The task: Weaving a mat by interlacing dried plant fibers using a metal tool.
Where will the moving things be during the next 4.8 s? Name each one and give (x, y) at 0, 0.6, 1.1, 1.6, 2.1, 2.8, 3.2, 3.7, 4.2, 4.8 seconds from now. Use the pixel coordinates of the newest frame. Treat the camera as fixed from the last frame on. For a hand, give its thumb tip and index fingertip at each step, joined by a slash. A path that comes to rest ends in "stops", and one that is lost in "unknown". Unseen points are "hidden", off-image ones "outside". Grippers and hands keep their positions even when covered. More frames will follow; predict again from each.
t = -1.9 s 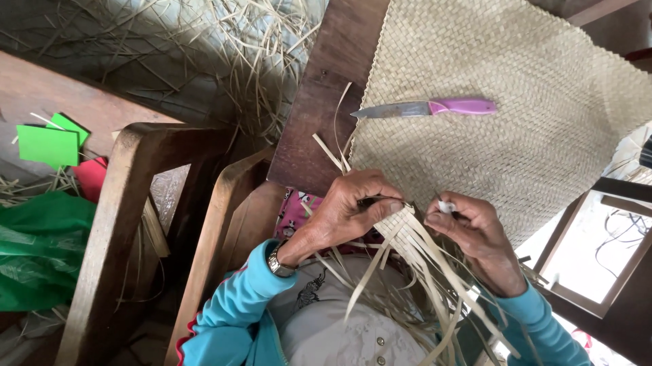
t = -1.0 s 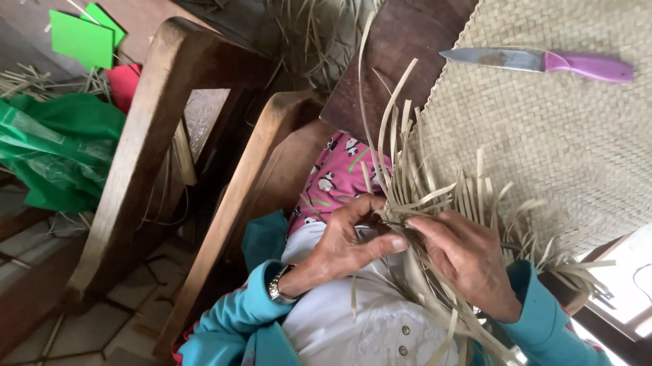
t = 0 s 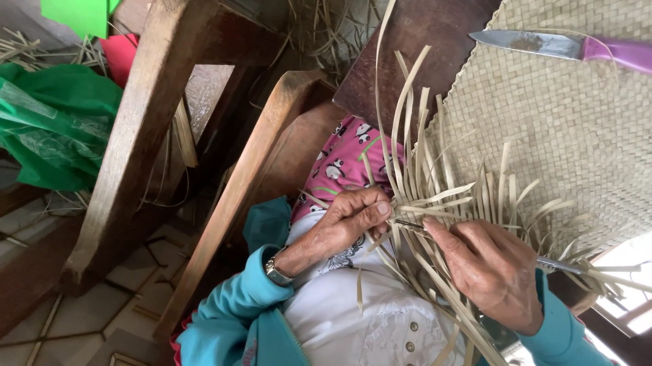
long metal weaving tool: (489, 247) (490, 257) (494, 260) (478, 255) (557, 219) (516, 154) (503, 150) (478, 126) (457, 124) (475, 139)
woven plant fiber mat: (540, 137) (530, 142) (525, 140) (525, 141) (531, 136) (525, 126) (524, 123) (516, 126) (517, 112) (527, 116)
left hand: (387, 207)/(384, 224) (385, 209)/(382, 226) (388, 208)/(379, 229) (391, 209)/(386, 229) (399, 230)/(392, 231) (403, 228)/(388, 228) (397, 225)/(386, 228) (389, 223)/(370, 226) (391, 225)/(382, 227) (395, 232)/(387, 230)
right hand: (448, 229)/(427, 219) (446, 235)/(420, 224) (458, 240)/(417, 224) (446, 234)/(418, 220) (467, 222)/(442, 205) (416, 197)/(423, 195) (411, 193)/(416, 194) (402, 187)/(410, 195) (399, 192)/(420, 206) (412, 205)/(424, 215)

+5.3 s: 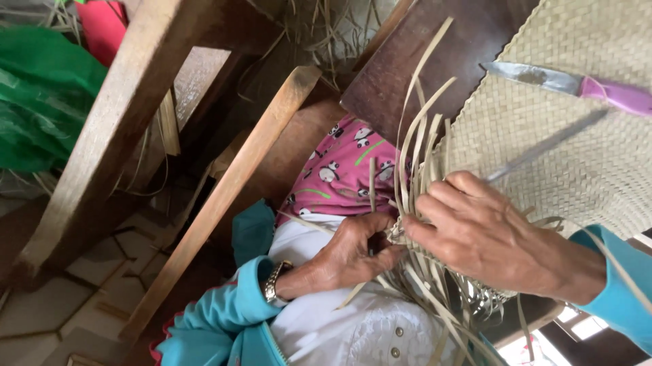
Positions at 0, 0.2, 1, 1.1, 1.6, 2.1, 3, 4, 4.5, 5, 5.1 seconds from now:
long metal weaving tool: (509, 168) (505, 166) (478, 159) (479, 161) (481, 172) (484, 168) (504, 166) (469, 143) (449, 151) (467, 170) (469, 171)
woven plant fiber mat: (550, 155) (544, 153) (538, 147) (538, 146) (540, 149) (539, 149) (546, 143) (543, 144) (544, 143) (547, 147) (549, 148)
left hand: (400, 247)/(392, 245) (401, 247)/(391, 246) (394, 247)/(388, 246) (396, 248)/(388, 246) (383, 248)/(377, 247) (394, 247)/(384, 245) (399, 244)/(389, 248) (388, 231)/(383, 254) (400, 237)/(393, 257) (400, 231)/(394, 253) (399, 230)/(397, 253)
right hand: (425, 218)/(413, 218) (419, 216)/(412, 215) (411, 224)/(417, 238) (417, 228)/(415, 237) (411, 227)/(435, 234) (419, 233)/(413, 242) (414, 226)/(420, 224) (387, 214)/(384, 213) (386, 209)/(362, 206) (386, 199)/(376, 193) (389, 199)/(378, 190)

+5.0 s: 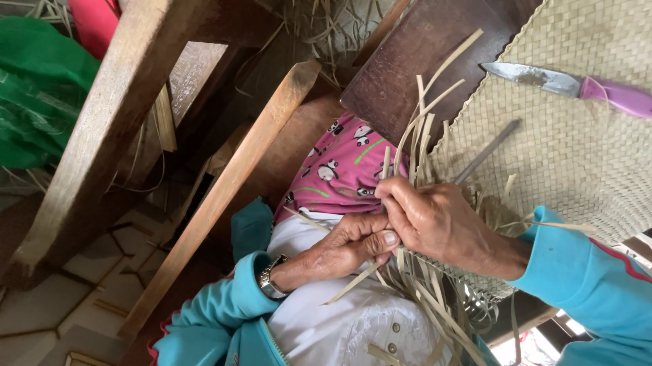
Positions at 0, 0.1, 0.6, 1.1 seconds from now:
long metal weaving tool: (465, 174) (467, 175) (568, 273) (524, 293)
right hand: (384, 202)/(373, 196) (387, 202)/(376, 192) (549, 231)/(515, 250) (510, 278)/(482, 255)

